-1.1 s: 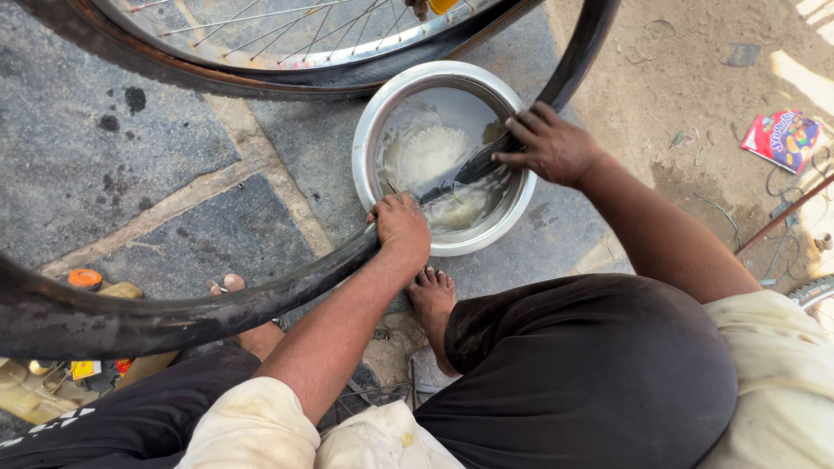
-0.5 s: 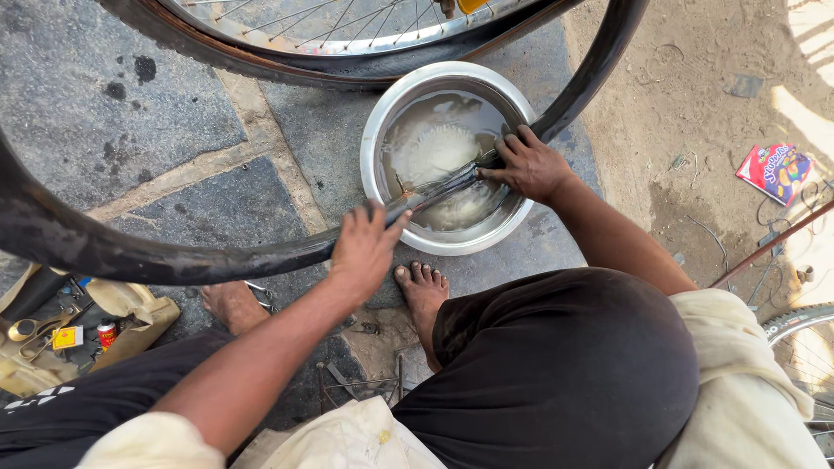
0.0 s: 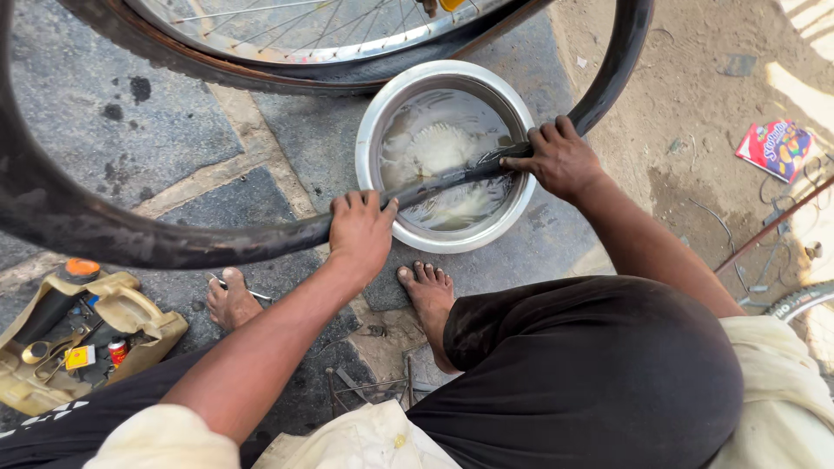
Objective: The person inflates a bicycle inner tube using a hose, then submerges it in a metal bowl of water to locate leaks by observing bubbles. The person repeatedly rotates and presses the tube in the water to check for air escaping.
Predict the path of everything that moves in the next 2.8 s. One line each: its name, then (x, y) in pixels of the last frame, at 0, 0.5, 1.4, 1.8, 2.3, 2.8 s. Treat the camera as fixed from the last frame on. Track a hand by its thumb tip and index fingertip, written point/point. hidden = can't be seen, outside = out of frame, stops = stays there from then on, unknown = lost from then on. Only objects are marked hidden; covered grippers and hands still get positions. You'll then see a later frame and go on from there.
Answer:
black bicycle inner tube: (443, 182) (456, 173) (460, 174) (462, 175) (463, 175) (453, 175)
left hand: (379, 225)/(389, 201) (400, 204)/(392, 191) (387, 219)/(389, 193) (385, 225)/(390, 195) (388, 223)/(391, 193) (394, 211)/(395, 186)
right hand: (524, 161)/(502, 164) (540, 165)/(517, 166) (549, 164)/(523, 167) stops

